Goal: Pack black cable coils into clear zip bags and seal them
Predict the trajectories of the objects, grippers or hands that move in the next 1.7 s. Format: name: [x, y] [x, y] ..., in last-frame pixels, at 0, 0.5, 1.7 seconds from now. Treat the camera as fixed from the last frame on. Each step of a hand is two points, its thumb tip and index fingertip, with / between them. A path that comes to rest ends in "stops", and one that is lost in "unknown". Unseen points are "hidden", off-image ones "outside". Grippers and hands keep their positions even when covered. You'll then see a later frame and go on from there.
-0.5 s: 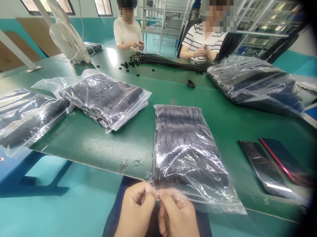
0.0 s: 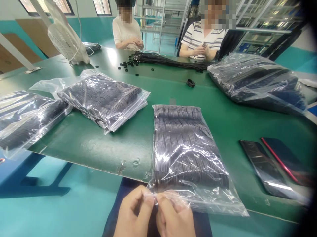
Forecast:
left hand: [151, 193]/[148, 210] [150, 193]/[147, 205] [160, 195]/[158, 205]
right hand: [156, 194]/[164, 208] [153, 194]/[150, 200] [175, 193]/[174, 209]

